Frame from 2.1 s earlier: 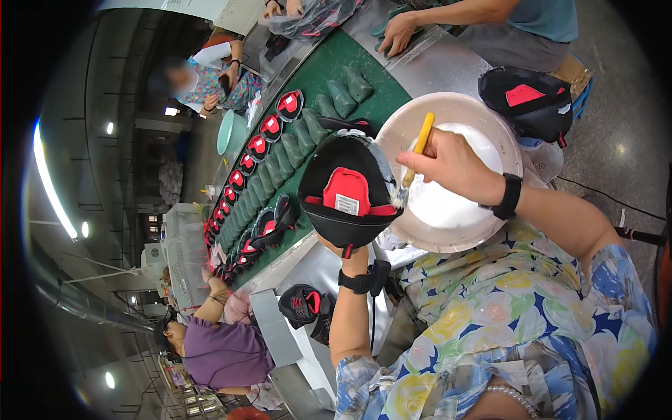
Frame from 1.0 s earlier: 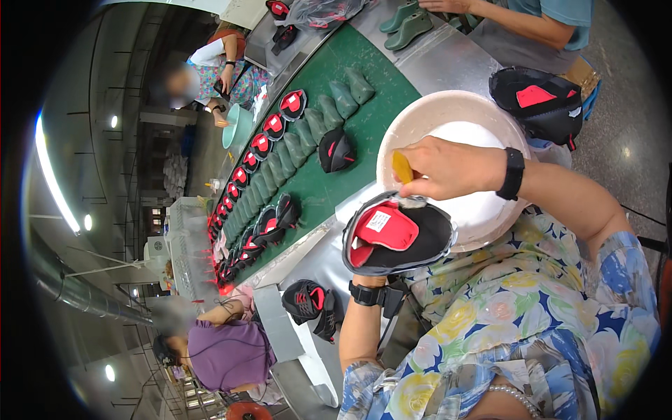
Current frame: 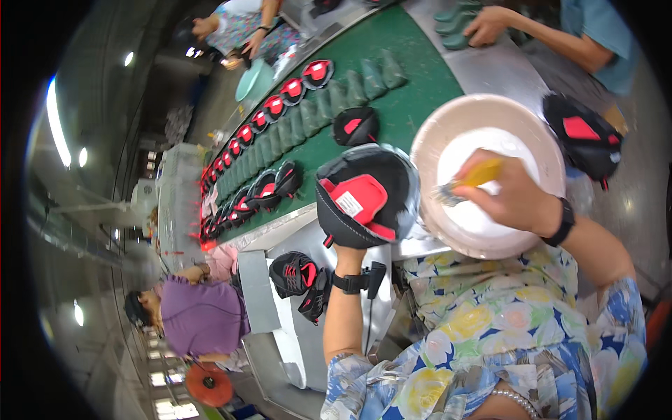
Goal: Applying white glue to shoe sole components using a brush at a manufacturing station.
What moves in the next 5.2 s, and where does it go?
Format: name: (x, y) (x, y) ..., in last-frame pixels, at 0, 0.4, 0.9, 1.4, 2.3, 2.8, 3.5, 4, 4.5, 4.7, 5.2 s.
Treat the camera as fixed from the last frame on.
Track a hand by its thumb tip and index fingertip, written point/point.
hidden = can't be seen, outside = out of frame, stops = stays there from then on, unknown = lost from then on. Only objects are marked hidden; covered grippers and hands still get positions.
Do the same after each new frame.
yellow-handled glue brush: (468, 181) (496, 167) (501, 163) (501, 158) (475, 97) (498, 156) (479, 187) (501, 139) (530, 155) (502, 187) (543, 154)
black and red shoe upper: (365, 196) (316, 168) (315, 152) (306, 162) stops
black and red shoe upper: (355, 126) (355, 126) (355, 126) (360, 141) (399, 186) (415, 166) (457, 220) (452, 217) (428, 194) (412, 182) (335, 151)
left hand: (363, 220)/(357, 204) (316, 178)/(312, 173) (312, 159)/(303, 151) (342, 156)/(346, 142) (375, 201)/(362, 172) (392, 182)/(376, 157) (440, 196)/(471, 199) (407, 197)/(421, 183) (403, 198)/(400, 183) (391, 196)/(382, 183) (339, 167)/(329, 159)
right hand: (461, 194)/(468, 179) (493, 171)/(499, 161) (490, 170)/(496, 162) (493, 172)/(499, 164) (468, 112)/(476, 102) (486, 154)/(490, 160) (474, 194)/(475, 176) (498, 159)/(502, 141) (523, 172)/(529, 154) (502, 202)/(506, 188) (540, 156)/(543, 152)

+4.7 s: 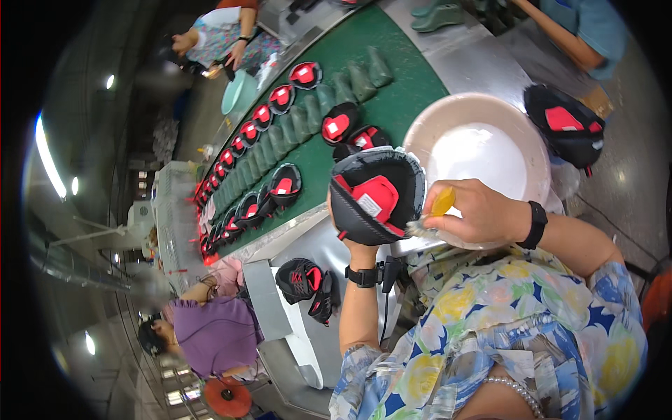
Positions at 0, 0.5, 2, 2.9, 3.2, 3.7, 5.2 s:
yellow-handled glue brush: (434, 209) (487, 165) (501, 161) (514, 176) (517, 175) (479, 156) (515, 127)
black and red shoe upper: (376, 195) (311, 171) stops
black and red shoe upper: (339, 123) (339, 123) (339, 123) (344, 235) (343, 205) (394, 199) (454, 184)
left hand: (360, 209)/(352, 198) (315, 183)/(306, 177) (332, 151)/(316, 139) (338, 275)/(333, 254) (339, 230)/(336, 226) (387, 217)/(386, 190) (418, 169)/(433, 157)
right hand: (434, 222)/(438, 209) (483, 167)/(487, 162) (498, 167)/(500, 159) (510, 184)/(512, 175) (514, 179)/(516, 171) (478, 167)/(482, 159) (509, 141)/(510, 129)

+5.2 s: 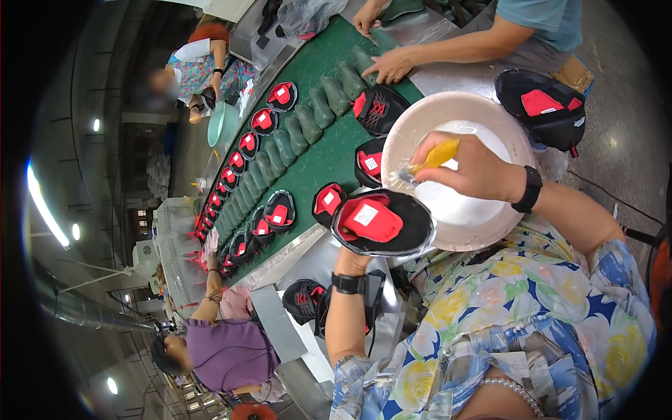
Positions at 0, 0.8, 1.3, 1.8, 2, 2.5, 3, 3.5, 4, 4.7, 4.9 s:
yellow-handled glue brush: (427, 163) (425, 160) (422, 160) (430, 170) (455, 155) (467, 146) (455, 171) (484, 118) (460, 107) (471, 120) (456, 175)
black and red shoe upper: (383, 223) (392, 223) (396, 220) (330, 200) (303, 197) (293, 183) stops
black and red shoe upper: (329, 204) (329, 204) (329, 204) (329, 204) (329, 204) (332, 196) (394, 211) (368, 197) (406, 170) (425, 188) (462, 219)
left hand: (354, 210)/(371, 193) (352, 216)/(371, 197) (374, 217)/(370, 197) (334, 222)/(319, 213) (306, 208)/(300, 203) (320, 195)/(321, 205) (406, 246)/(403, 229) (362, 207)/(345, 186) (392, 193)/(358, 175) (378, 187)/(409, 167) (423, 187)/(439, 174)
right hand: (420, 181)/(422, 166) (423, 179)/(425, 166) (420, 179)/(420, 161) (424, 182)/(428, 173) (452, 159)/(455, 154) (465, 149)/(468, 143) (454, 181)/(457, 173) (482, 129)/(484, 120) (449, 118)/(462, 112) (469, 138)/(470, 122) (450, 184)/(447, 166)

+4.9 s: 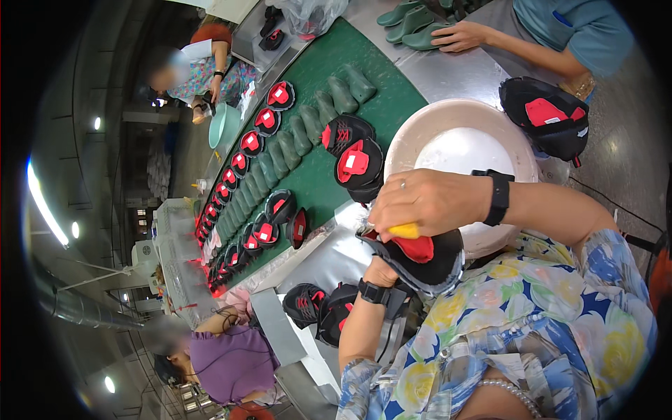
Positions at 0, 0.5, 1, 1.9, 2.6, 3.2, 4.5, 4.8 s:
yellow-handled glue brush: (394, 230) (413, 165) (428, 151) (471, 153) (476, 155) (479, 153) (477, 99) (485, 108)
black and red shoe upper: (417, 255) (400, 224) (365, 207) (301, 178) stops
black and red shoe upper: (365, 188) (365, 188) (365, 188) (365, 188) (398, 223) (439, 243) stops
black and red shoe upper: (346, 133) (346, 133) (346, 133) (346, 133) (362, 233) (431, 220) stops
black and red shoe upper: (358, 163) (358, 163) (358, 163) (360, 160) (351, 286) (394, 287) stops
black and red shoe upper: (297, 228) (297, 228) (297, 228) (297, 228) (297, 228) (317, 186) (402, 179) (395, 161)
left hand: (387, 220)/(405, 205) (371, 213)/(380, 193) (353, 212)/(339, 192) (362, 161)/(326, 141) (313, 263)/(312, 246) (309, 210)/(302, 193) (386, 185)/(375, 164) (396, 189)/(378, 167)
right hand: (389, 237)/(385, 222) (411, 182)/(416, 163) (423, 164)/(428, 152) (468, 159)/(471, 153) (474, 159)/(475, 153) (477, 157)/(480, 151) (473, 111)/(477, 100) (476, 115)/(487, 111)

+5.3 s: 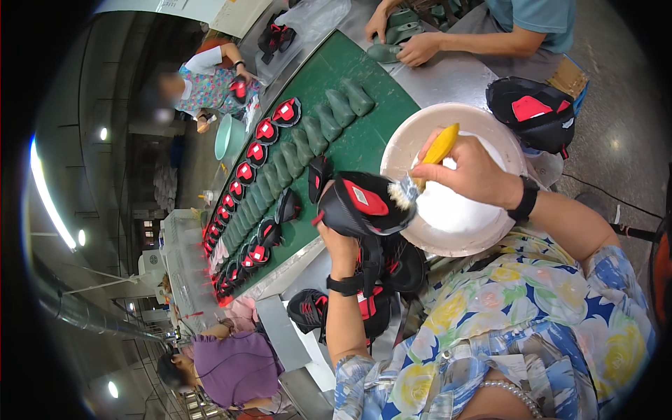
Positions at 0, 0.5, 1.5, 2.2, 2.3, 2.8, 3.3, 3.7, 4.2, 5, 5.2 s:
yellow-handled glue brush: (424, 166) (404, 185) (436, 167) (475, 141) (472, 136) (474, 139) (489, 138) (476, 141) (483, 101) (478, 117) (482, 105)
black and red shoe upper: (365, 205) (408, 231) (366, 198) (335, 167) (335, 166) (305, 193) stops
black and red shoe upper: (318, 177) (318, 177) (318, 177) (318, 177) (318, 177) (318, 177) (355, 127) (385, 178) (360, 163) (401, 142) (413, 162)
left hand: (352, 207)/(337, 188) (394, 215)/(409, 202) (369, 216)/(337, 199) (334, 178)/(333, 172) (329, 182)/(328, 176) (307, 239)/(305, 240) (352, 148)/(350, 149) (358, 203)/(364, 183) (343, 172)/(333, 159) (402, 177)/(382, 159) (398, 183)/(381, 168)
right hand: (416, 176)/(423, 160) (399, 207)/(398, 191) (432, 180)/(435, 170) (473, 142)/(476, 137) (469, 137)/(471, 132) (471, 141)/(473, 136) (486, 143)/(491, 136) (474, 148)/(478, 141) (482, 110)/(483, 100) (469, 116)/(476, 120) (478, 113)/(481, 103)

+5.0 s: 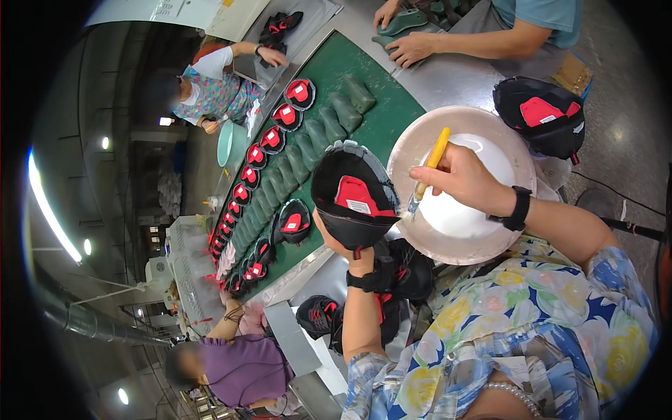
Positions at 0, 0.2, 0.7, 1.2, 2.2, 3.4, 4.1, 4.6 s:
yellow-handled glue brush: (427, 171) (427, 165) (407, 196) (420, 164) (476, 151) (466, 180) (483, 133) (436, 115)
black and red shoe upper: (382, 265) (382, 265) (382, 265) (382, 265) (382, 265) (404, 247) (382, 240) (402, 212)
black and red shoe upper: (355, 196) (370, 210) (412, 220) (409, 225) (317, 200) stops
left hand: (365, 219)/(348, 201) (364, 222)/(350, 206) (392, 217)/(413, 206) (363, 220)/(364, 205) (324, 212)/(320, 208) (383, 258)/(377, 237) (365, 253)/(361, 233) (382, 215)/(368, 191)
right hand: (415, 174)/(427, 173) (420, 175)/(427, 161) (404, 214)/(406, 199) (419, 181)/(422, 163) (473, 153)/(475, 148) (464, 190)/(468, 179) (483, 143)/(485, 133) (436, 129)/(439, 115)

